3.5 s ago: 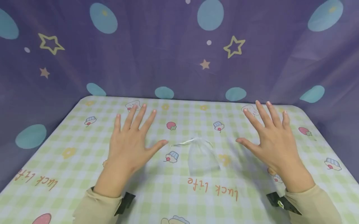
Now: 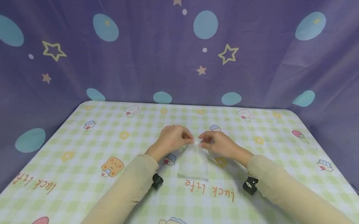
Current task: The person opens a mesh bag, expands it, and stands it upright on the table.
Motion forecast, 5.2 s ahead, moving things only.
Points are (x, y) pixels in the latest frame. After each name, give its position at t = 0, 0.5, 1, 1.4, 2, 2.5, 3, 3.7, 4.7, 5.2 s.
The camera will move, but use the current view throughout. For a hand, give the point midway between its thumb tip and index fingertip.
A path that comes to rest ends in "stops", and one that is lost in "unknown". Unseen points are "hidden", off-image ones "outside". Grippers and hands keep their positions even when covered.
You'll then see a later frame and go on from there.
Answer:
sheer white mesh drawstring bag: (194, 160) (196, 155) (190, 154) (188, 152) (189, 152) (192, 150) (196, 148) (195, 145) (189, 143) (191, 147)
left hand: (190, 141) (189, 135) (187, 133) (187, 135) (187, 134) (184, 134) (184, 133) (180, 129) (175, 126) (173, 130)
right hand: (195, 141) (197, 135) (195, 132) (196, 132) (199, 134) (200, 133) (203, 131) (207, 129) (205, 131) (205, 133)

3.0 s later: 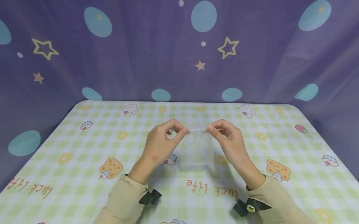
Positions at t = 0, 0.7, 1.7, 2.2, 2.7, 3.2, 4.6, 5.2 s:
sheer white mesh drawstring bag: (196, 147) (196, 144) (190, 141) (191, 146) (194, 149) (194, 148) (200, 137) (197, 131)
left hand: (184, 131) (179, 128) (174, 124) (172, 129) (173, 134) (180, 126) (188, 129) (184, 126)
right hand: (203, 129) (207, 126) (206, 129) (205, 131) (207, 132) (210, 129) (213, 124) (204, 131)

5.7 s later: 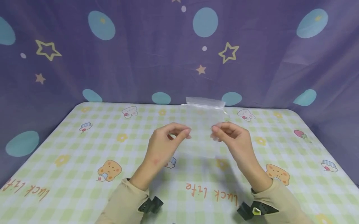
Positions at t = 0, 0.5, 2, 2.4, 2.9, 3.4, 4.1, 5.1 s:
sheer white mesh drawstring bag: (201, 128) (201, 123) (195, 143) (196, 145) (195, 149) (195, 152) (197, 153) (198, 152)
left hand: (186, 130) (176, 122) (184, 131) (184, 130) (189, 138) (191, 141) stops
right hand: (208, 129) (210, 127) (211, 128) (206, 136) (202, 139) (199, 141) (197, 143) (201, 136)

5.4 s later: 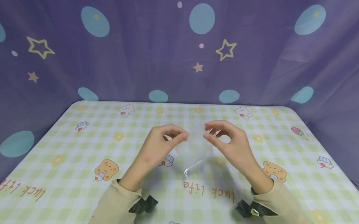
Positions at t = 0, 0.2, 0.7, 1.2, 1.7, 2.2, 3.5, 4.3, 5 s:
left hand: (184, 134) (183, 131) (192, 139) (187, 135) (189, 138) (188, 141) (185, 137) (186, 140) (189, 138)
right hand: (201, 131) (202, 130) (195, 137) (199, 136) (196, 138) (195, 142) (198, 142) (195, 140) (196, 139)

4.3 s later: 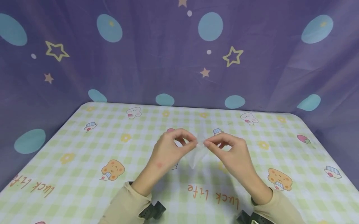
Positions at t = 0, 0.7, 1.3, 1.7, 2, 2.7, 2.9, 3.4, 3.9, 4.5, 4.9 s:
left hand: (192, 143) (195, 141) (196, 139) (192, 137) (191, 135) (192, 140) (193, 140) (193, 142) (196, 144) (196, 143) (192, 138)

